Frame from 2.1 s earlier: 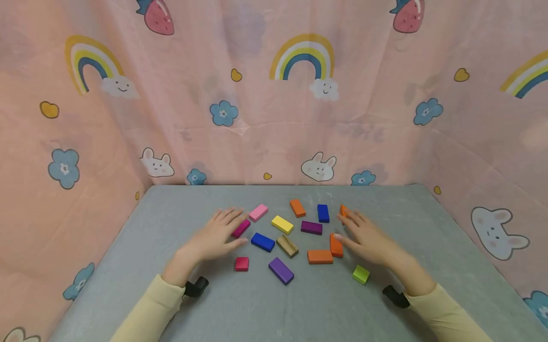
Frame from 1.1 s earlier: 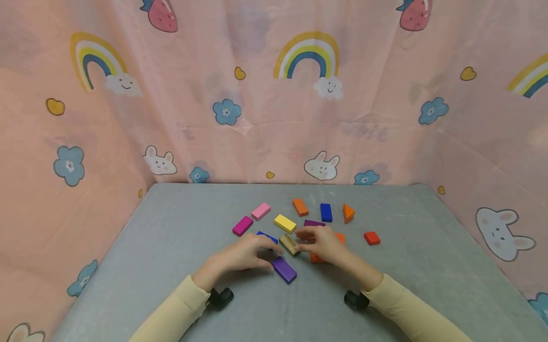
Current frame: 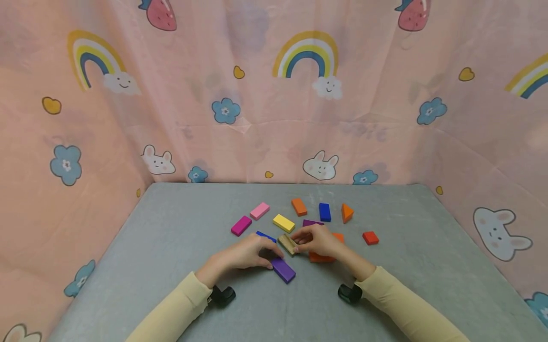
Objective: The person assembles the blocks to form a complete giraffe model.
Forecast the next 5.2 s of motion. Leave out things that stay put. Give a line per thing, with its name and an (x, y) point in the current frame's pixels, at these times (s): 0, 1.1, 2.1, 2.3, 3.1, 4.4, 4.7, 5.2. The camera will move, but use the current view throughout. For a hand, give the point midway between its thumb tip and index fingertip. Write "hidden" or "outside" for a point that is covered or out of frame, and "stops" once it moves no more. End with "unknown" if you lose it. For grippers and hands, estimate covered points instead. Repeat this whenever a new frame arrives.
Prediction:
tan wooden block: (289, 244) (289, 244) (289, 244) (289, 244) (289, 244) (289, 244) (287, 251) (277, 258)
left hand: (286, 262) (278, 269) (278, 272) (278, 272) (278, 285) stops
right hand: (300, 243) (300, 243) (300, 243) (300, 243) (300, 243) (299, 245) (297, 251) (287, 258)

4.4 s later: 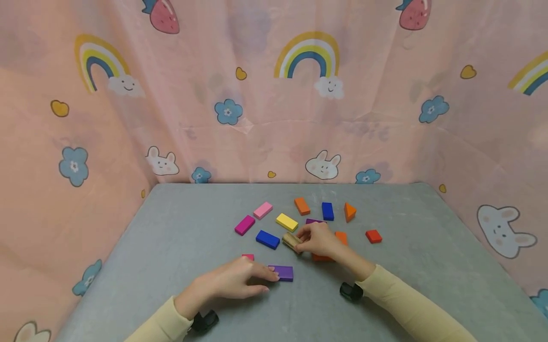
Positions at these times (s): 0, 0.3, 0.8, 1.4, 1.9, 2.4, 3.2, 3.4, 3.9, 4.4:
tan wooden block: (292, 243) (290, 249) (281, 257) stops
left hand: (281, 283) (281, 283) (281, 283) (281, 283) (281, 283) (282, 283) (284, 270) stops
right hand: (302, 244) (300, 249) (291, 256) (289, 259) (289, 259) (290, 258) (326, 247) (328, 249) stops

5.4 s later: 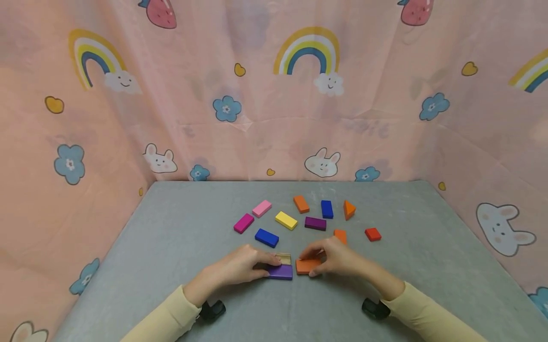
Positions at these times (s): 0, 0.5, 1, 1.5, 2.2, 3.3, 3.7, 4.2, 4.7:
blue rectangular block: (267, 237) (267, 237) (267, 237) (267, 237) (267, 237) (267, 238) (268, 237) (287, 236) (302, 247)
right hand: (311, 265) (309, 268) (307, 270) (307, 271) (301, 247) (280, 240) (281, 238) (300, 236) (314, 247)

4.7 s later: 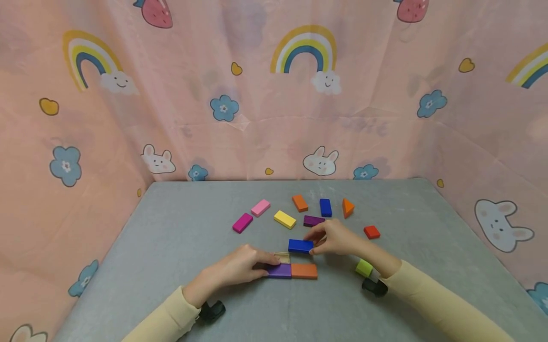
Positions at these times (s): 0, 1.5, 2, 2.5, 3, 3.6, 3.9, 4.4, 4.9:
blue rectangular block: (301, 246) (302, 258) stops
orange rectangular block: (339, 237) (339, 237) (339, 237) (339, 237) (339, 237) (340, 239) (336, 240) (317, 265) (311, 285)
right hand: (313, 246) (315, 255) (314, 255) (341, 228) (347, 234) (346, 238) (343, 239) (327, 265) (320, 282)

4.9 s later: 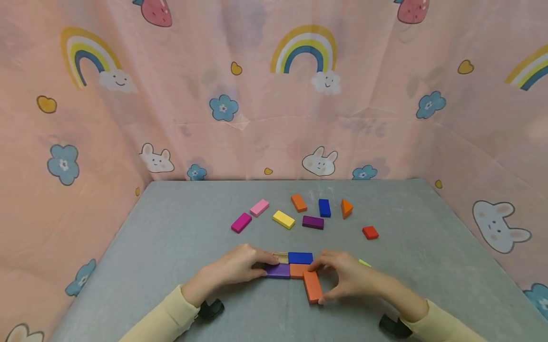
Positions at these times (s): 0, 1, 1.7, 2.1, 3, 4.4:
right hand: (319, 283) (322, 288) (326, 290) (331, 291) (327, 291) (325, 291)

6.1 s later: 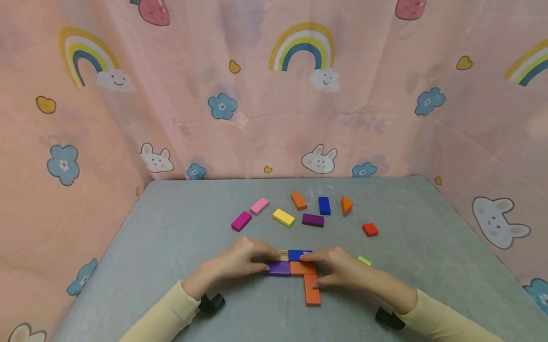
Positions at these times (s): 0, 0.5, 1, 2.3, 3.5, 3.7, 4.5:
magenta rectangular block: (241, 220) (241, 220) (241, 221) (254, 253) (267, 287) stops
left hand: (281, 258) (252, 218) (251, 218) (264, 253) (278, 288) (277, 290) (269, 286)

